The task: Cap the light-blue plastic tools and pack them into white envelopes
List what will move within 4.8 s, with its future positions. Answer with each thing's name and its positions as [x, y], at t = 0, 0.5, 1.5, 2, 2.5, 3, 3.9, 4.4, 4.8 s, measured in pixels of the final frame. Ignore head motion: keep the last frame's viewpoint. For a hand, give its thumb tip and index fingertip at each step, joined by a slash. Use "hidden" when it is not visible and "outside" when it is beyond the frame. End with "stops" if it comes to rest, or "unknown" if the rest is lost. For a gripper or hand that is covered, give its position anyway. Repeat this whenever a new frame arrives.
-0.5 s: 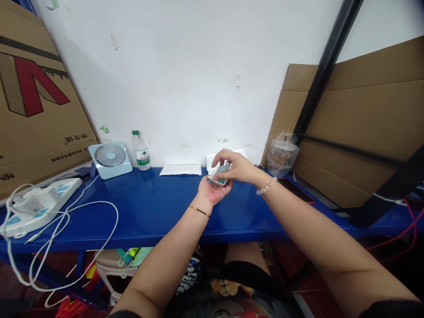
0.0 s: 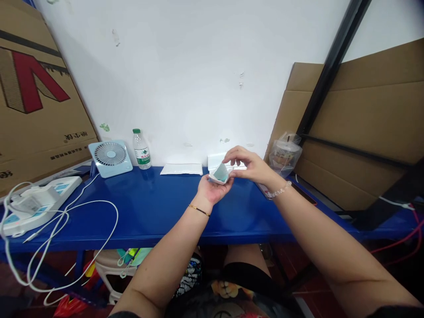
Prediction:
white padded envelope: [220, 173] [218, 170] [209, 156] [186, 159] stops
white padded envelope: [222, 160] [222, 160] [222, 160] [222, 160] [225, 157] [208, 168] [219, 146] [188, 174] [176, 187]
bunch of light-blue plastic tools: hidden hidden hidden hidden hidden hidden [231, 180] [217, 191] [217, 198]
left hand: [217, 173]/[221, 165] [207, 172]/[222, 170] [186, 161]/[197, 163] [173, 161]/[170, 158] [181, 161]/[178, 158] [194, 156]/[202, 159] [222, 138]/[212, 133] [194, 179]/[194, 162] [205, 183]/[207, 175]
right hand: [228, 175]/[224, 166] [228, 171]/[228, 172] [228, 156]/[233, 163] [204, 159]/[207, 159] [242, 156]/[247, 155] [227, 180]/[222, 180] [229, 170]/[230, 177] [226, 180]/[231, 187] [222, 185]/[226, 191]

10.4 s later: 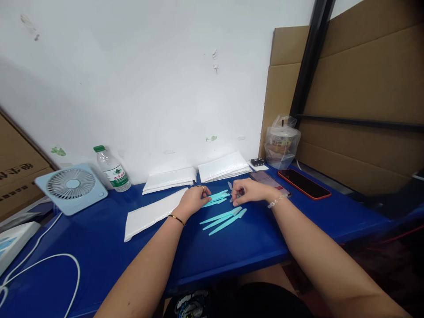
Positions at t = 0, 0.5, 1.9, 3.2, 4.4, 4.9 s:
left hand: [211, 199]/[209, 196] [214, 199]/[212, 202] [220, 203]/[219, 207] [220, 210]/[221, 210] [212, 209]/[208, 209] [213, 207]/[210, 204]
right hand: [234, 204]/[235, 200] [233, 193]/[235, 193] [232, 198]/[233, 199] [229, 206]/[229, 207] [233, 205]/[232, 204] [236, 197]/[232, 197]

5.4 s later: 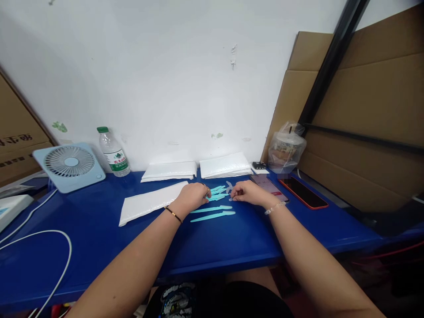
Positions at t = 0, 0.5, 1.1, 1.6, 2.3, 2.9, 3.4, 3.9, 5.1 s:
left hand: [207, 201]/[208, 198] [208, 201]/[211, 200] [208, 201]/[212, 201] [211, 205]/[213, 204] [207, 195]/[207, 196] [210, 192]/[208, 195] [213, 199]/[212, 199] [207, 195]/[206, 199] [208, 194]/[208, 193]
right hand: [234, 199]/[232, 199] [234, 198]/[231, 199] [232, 198]/[229, 199] [229, 202]/[227, 202] [236, 193]/[230, 194] [231, 189]/[227, 189] [233, 190]/[228, 190] [235, 192]/[231, 193] [232, 190]/[229, 191]

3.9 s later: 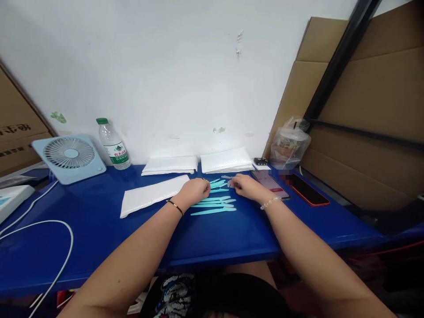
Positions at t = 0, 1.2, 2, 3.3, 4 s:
left hand: [207, 190]/[206, 194] [208, 189]/[208, 188] [206, 184]/[209, 186] [208, 189]/[206, 193] [212, 179]/[205, 188]
right hand: [236, 187]/[231, 188] [233, 186]/[230, 187] [231, 178]/[231, 177] [244, 191]/[241, 190] [237, 175]/[234, 174]

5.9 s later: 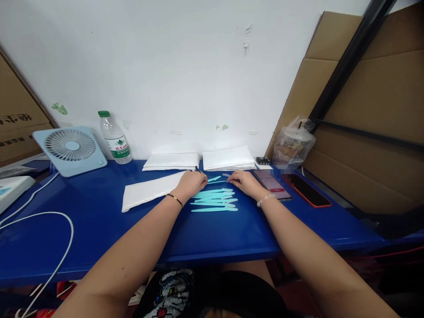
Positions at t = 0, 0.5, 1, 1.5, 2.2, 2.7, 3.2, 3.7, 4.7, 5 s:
white padded envelope: [155, 190] [155, 190] [155, 190] [155, 190] [155, 190] [155, 190] [155, 190] [155, 190] [156, 186] [164, 182]
bunch of light-blue plastic tools: [215, 199] [215, 199] [215, 199] [215, 199] [215, 199] [221, 198] [226, 192] [217, 191] [265, 206] [289, 203]
left hand: [206, 182]/[205, 185] [206, 182]/[206, 186] [209, 184]/[209, 188] [203, 181]/[205, 182] [204, 182]/[208, 183] [213, 208]/[214, 192] [226, 200]/[223, 196] [235, 191]/[229, 196] [180, 203]/[173, 170] [172, 178]/[169, 165]
right hand: [232, 181]/[227, 183] [230, 183]/[225, 184] [229, 184]/[223, 185] [230, 177]/[227, 177] [225, 181]/[222, 182] [230, 210]/[221, 193] [234, 195]/[228, 192] [216, 185]/[216, 187] [251, 191]/[252, 196] [270, 185]/[262, 196]

